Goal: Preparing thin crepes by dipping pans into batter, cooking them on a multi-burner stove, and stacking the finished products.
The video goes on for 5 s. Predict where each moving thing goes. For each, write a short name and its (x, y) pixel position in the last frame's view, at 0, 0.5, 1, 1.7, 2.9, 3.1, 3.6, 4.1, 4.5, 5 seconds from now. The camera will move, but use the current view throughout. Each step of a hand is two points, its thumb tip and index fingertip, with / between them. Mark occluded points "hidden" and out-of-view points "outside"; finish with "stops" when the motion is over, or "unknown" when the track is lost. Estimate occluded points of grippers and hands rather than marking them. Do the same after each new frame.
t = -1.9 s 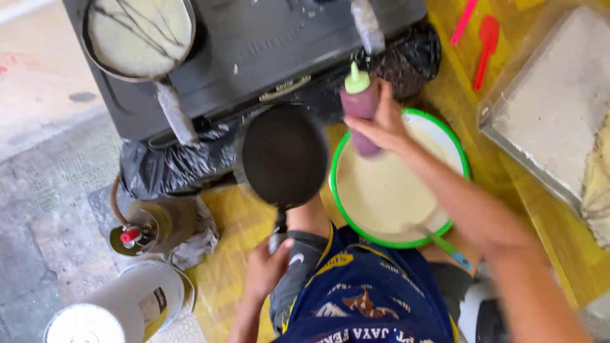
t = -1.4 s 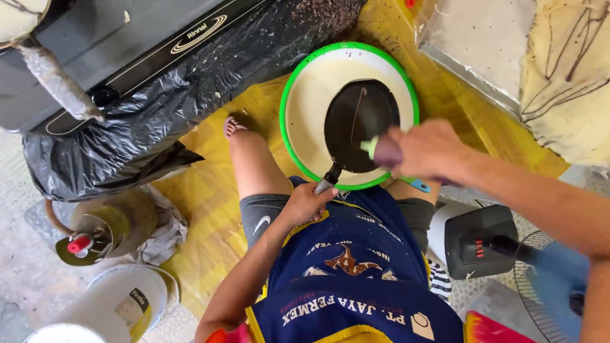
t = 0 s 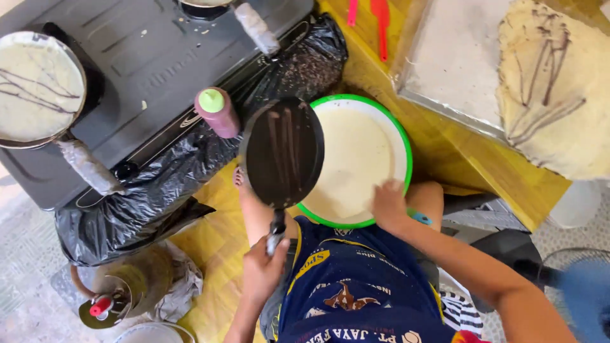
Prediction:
small black frying pan with wrapped handle: (282, 154) (343, 153) (341, 148) (335, 136) (398, 151) (401, 153) (378, 149) (372, 152) (362, 153) (330, 144)
ladle with green handle: (412, 214) (427, 170) (416, 171) (418, 135) (452, 147) (440, 148) (442, 137) (410, 189) (397, 201) hidden
thin crepe with chocolate lines: hidden hidden hidden hidden (402, 152) (404, 154) (381, 149) hidden hidden hidden
left hand: (283, 242)/(275, 254) (308, 212)/(290, 217) (310, 192)/(303, 203) (313, 199)/(318, 209) (350, 213)/(339, 217) (350, 213)/(341, 216) (336, 206)/(323, 206) (313, 199)/(298, 205) (304, 200)/(300, 203) (308, 205)/(304, 210)
right hand: (368, 202)/(372, 186) (445, 181)/(444, 182) (452, 196)/(449, 181) (450, 169)/(444, 149) (470, 194)/(477, 173) (458, 187)/(465, 168) (458, 183)/(467, 164) (427, 208)/(422, 205) (413, 210)/(409, 211) (272, 197)/(266, 185)

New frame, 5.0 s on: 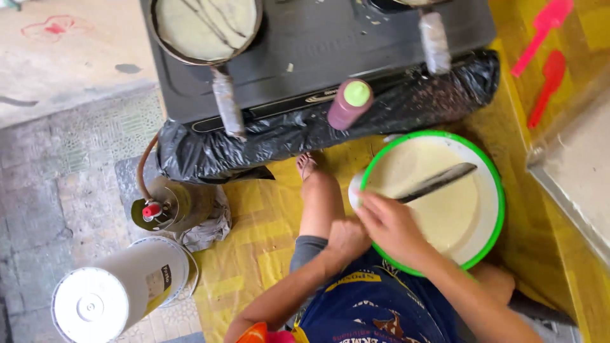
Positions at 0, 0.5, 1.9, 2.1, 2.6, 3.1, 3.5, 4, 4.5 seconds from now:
small black frying pan with wrapped handle: (434, 184) (406, 96) hidden hidden (203, 36) stops
small black frying pan with wrapped handle: (206, 23) outside outside outside (586, 120) (247, 155) (316, 183) (431, 220) (421, 197)
chocolate squeeze bottle with green cap: (350, 104) (350, 104) (350, 104) (350, 104) (350, 104) (350, 104) (408, 149) (484, 294) (525, 239)
thin crepe with chocolate lines: (206, 22) outside outside stops
thin crepe with chocolate lines: hidden (405, 94) hidden hidden hidden (203, 35) stops
left hand: (372, 226)/(366, 227) (334, 198)/(327, 210) unknown
right hand: (360, 209)/(355, 192) (236, 59)/(218, 67) outside outside (577, 236)/(545, 248) (351, 137)/(400, 109) (389, 160)/(420, 119) (461, 294)/(473, 253) (490, 227)/(534, 188)

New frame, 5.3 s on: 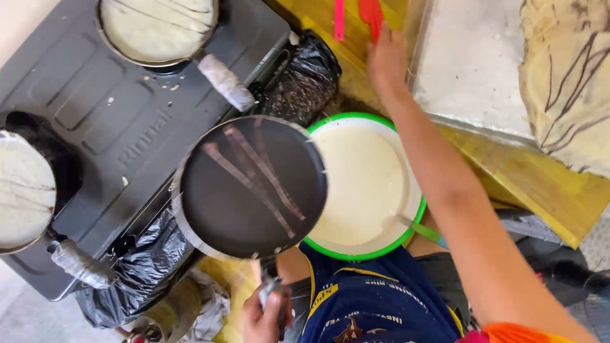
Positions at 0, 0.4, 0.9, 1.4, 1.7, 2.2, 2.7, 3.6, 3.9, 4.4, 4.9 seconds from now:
small black frying pan with wrapped handle: (251, 188) (348, 167) (539, 334) outside (482, 233) (305, 217) (328, 216) (346, 186) (321, 178) (340, 149) (401, 211)
chocolate squeeze bottle with green cap: (277, 174) (228, 163) stops
ladle with green handle: (421, 230) (421, 230) (421, 230) (421, 230) (421, 230) (421, 230) (419, 218) (418, 204) (421, 185) (427, 213) (435, 206)
red spatula: (373, 17) (419, 67) outside outside (529, 266) (375, 50) (381, 58) stops
left hand: (276, 293)/(290, 296) (327, 247)/(330, 268) (472, 330)/(445, 342) outside (409, 312)/(398, 324) (317, 302)/(312, 301) (320, 284)/(312, 299) (326, 238)/(323, 252) (312, 237)/(316, 251) (347, 237)/(348, 245) (369, 246)/(359, 262)
right hand: (374, 49)/(386, 24) (427, 98)/(412, 80) outside outside (523, 288)/(526, 271) (386, 85)/(390, 60) (438, 226)/(436, 230) (487, 240)/(473, 221) (490, 226)/(476, 206) (525, 266)/(496, 244) (496, 251)/(489, 226)

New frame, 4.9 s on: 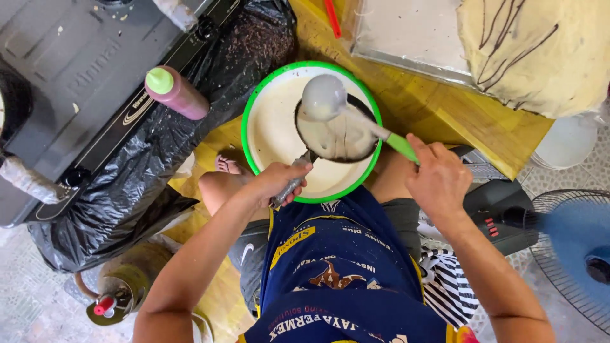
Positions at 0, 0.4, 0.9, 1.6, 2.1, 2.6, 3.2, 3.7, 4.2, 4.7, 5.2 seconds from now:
small black frying pan with wrapped handle: (336, 129) (342, 119) (340, 117) (317, 129) (293, 117) (235, 32) outside outside stops
small black frying pan with wrapped handle: (173, 11) (173, 11) (173, 11) (173, 11) (173, 11) outside (379, 21) (536, 8) outside (140, 23) (112, 176)
ladle with green handle: (367, 124) (403, 103) (395, 109) (374, 166) (380, 173) stops
thin crepe with chocolate lines: outside outside outside outside outside outside (377, 40) (523, 33) stops
left hand: (310, 165)/(303, 185) (313, 188)/(308, 198) (307, 182)/(300, 192) (265, 187)/(264, 195) (268, 182)/(256, 190) (243, 99)/(254, 121) outside/(181, 5) (240, 98)/(292, 104) (331, 130)/(335, 134) (266, 158)/(256, 140) (193, 249)/(188, 247)
right hand: (419, 159)/(412, 136) (445, 157)/(445, 132) (436, 154)/(436, 131) (397, 176)/(388, 170) (344, 122)/(365, 133) outside (418, 117)/(399, 111) (540, 103)/(557, 77) (547, 70)/(560, 32) (262, 133)/(259, 157) (169, 107)/(189, 71)

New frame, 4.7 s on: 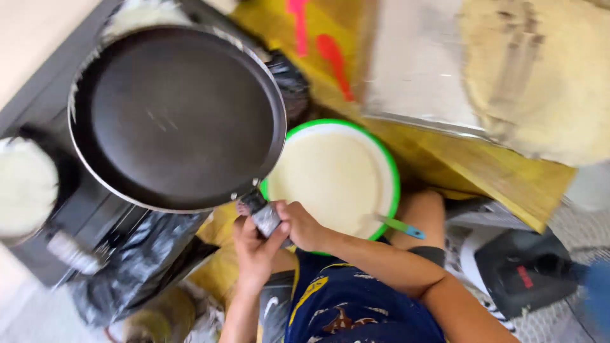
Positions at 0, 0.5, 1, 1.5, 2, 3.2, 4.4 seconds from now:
small black frying pan with wrapped handle: (177, 119) (144, 242) (334, 206) (331, 197) (79, 273) (302, 185) (299, 156)
chocolate squeeze bottle with green cap: (205, 160) (208, 158) (356, 186) (398, 231) (199, 164) stops
ladle with green handle: (396, 225) (396, 225) (396, 225) (396, 225) (396, 225) (398, 194) (354, 199)
left hand: (286, 227)/(276, 208) (215, 313)/(210, 310) (326, 272)/(317, 277) (325, 268)/(314, 265) (194, 315)/(190, 320) (280, 243)/(262, 250) (314, 231)/(316, 237)
right hand: (282, 204)/(279, 223) (197, 177)/(215, 142) (362, 218)/(364, 184) (375, 236)/(383, 200) (199, 186)/(202, 148) (442, 210)/(446, 208) (420, 237)/(403, 222)

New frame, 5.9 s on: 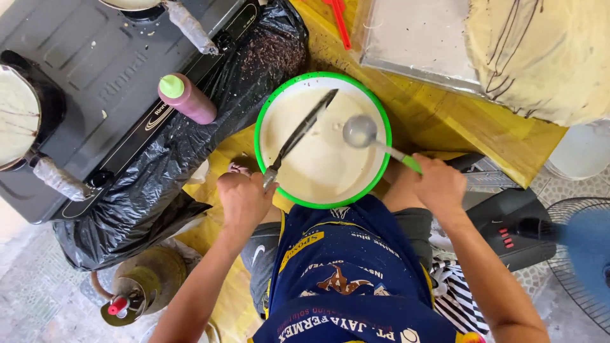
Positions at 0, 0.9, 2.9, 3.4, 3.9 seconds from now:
small black frying pan with wrapped handle: (16, 119) (16, 119) (521, 39) (359, 10) (121, 208)
small black frying pan with wrapped handle: (307, 128) (286, 138) hidden (104, 156) (104, 156)
ladle with green handle: (385, 148) (359, 183) (398, 183) stops
left hand: (276, 189)/(257, 186) (268, 189)/(268, 194) (170, 204)/(196, 207) (344, 165)/(333, 138) (207, 263)/(203, 265)
right hand: (417, 170)/(420, 164) (367, 193)/(374, 183) (536, 119)/(554, 93) (407, 117)/(389, 132) (214, 130)/(227, 86)

